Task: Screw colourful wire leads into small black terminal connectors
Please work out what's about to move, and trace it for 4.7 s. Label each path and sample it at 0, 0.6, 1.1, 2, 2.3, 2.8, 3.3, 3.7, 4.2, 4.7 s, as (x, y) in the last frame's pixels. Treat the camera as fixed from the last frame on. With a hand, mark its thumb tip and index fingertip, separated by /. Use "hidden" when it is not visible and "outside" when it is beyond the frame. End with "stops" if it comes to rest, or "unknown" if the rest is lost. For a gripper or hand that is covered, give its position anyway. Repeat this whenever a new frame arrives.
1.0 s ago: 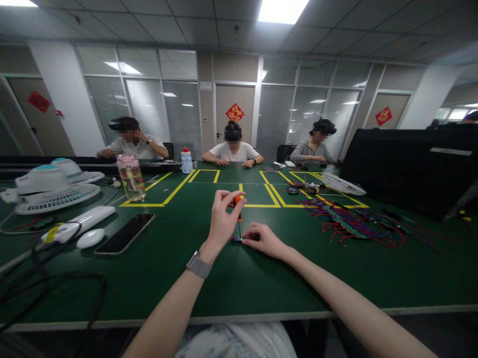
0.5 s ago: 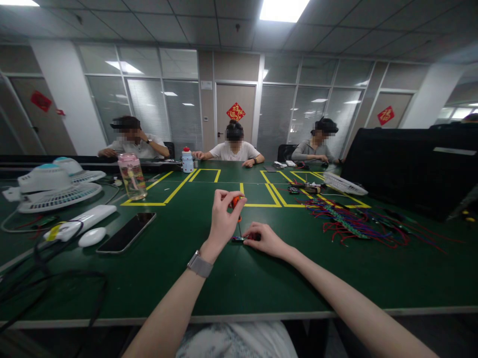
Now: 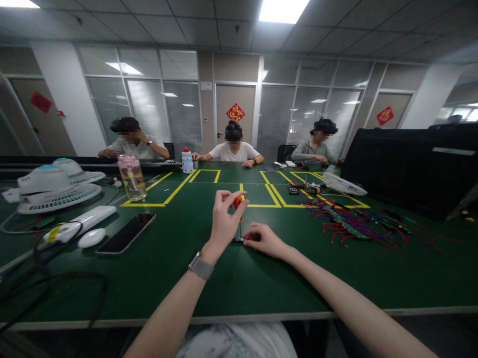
orange-handled screwdriver: (239, 212) (238, 211) (238, 212) (241, 213) (239, 211) (229, 211) stops
colourful wire lead: (237, 240) (237, 240) (236, 241) (236, 241) (226, 241) (219, 241) (221, 241) stops
small black terminal connector: (241, 241) (241, 241) (241, 242) (241, 242) (235, 242) (230, 241) stops
left hand: (243, 200)/(245, 194) (238, 198)/(244, 188) (238, 198)/(244, 188) (244, 199)/(251, 192) (242, 195)/(250, 191) (233, 195)/(235, 190) (234, 197)/(236, 192) (240, 200)/(242, 194) (237, 198)/(239, 194) (237, 198)/(238, 191)
right hand: (244, 244)/(242, 240) (244, 244)/(242, 240) (244, 244)/(242, 241) (243, 244)/(242, 242) (239, 244)/(241, 242) (234, 244)/(231, 239) stops

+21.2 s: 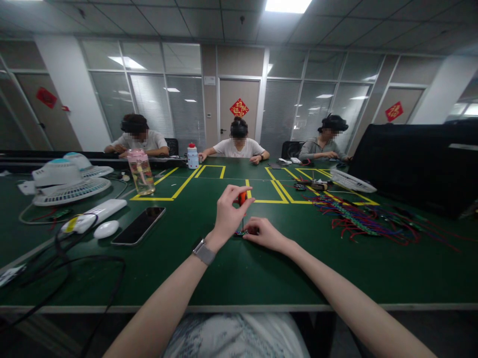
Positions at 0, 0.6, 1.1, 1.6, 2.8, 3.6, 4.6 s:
left hand: (252, 198)/(252, 188) (245, 193)/(249, 185) (243, 192)/(247, 182) (247, 194)/(250, 184) (248, 196)/(247, 186) (245, 194)/(247, 183) (250, 197)/(250, 187)

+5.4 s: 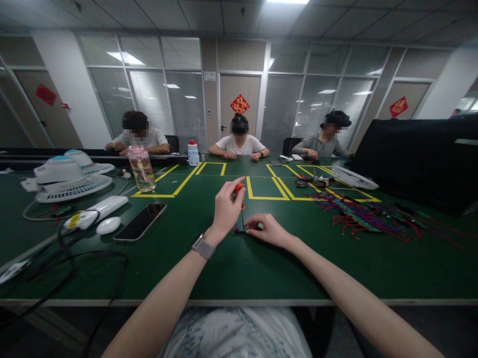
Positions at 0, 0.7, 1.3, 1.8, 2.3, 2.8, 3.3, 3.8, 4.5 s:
orange-handled screwdriver: (241, 204) (237, 203) (234, 202) (234, 213) (237, 221) (238, 222) (226, 200) (224, 199) (203, 185)
colourful wire lead: (237, 231) (236, 230) (236, 229) (239, 229) (242, 224) (243, 224) (249, 214) (249, 214) (227, 223)
left hand: (244, 189)/(246, 180) (240, 188)/(239, 179) (229, 184)/(232, 177) (242, 225)/(246, 209) (236, 234)/(247, 221) (236, 235)/(248, 219) (234, 207)/(237, 197) (231, 202)/(234, 195) (207, 182)/(208, 178)
right hand: (247, 232)/(244, 229) (247, 232)/(244, 233) (247, 232)/(244, 233) (247, 231)/(244, 231) (246, 230)/(244, 233) (249, 228)/(245, 231) (262, 217)/(258, 218) (261, 218)/(258, 219) (241, 228)/(239, 229)

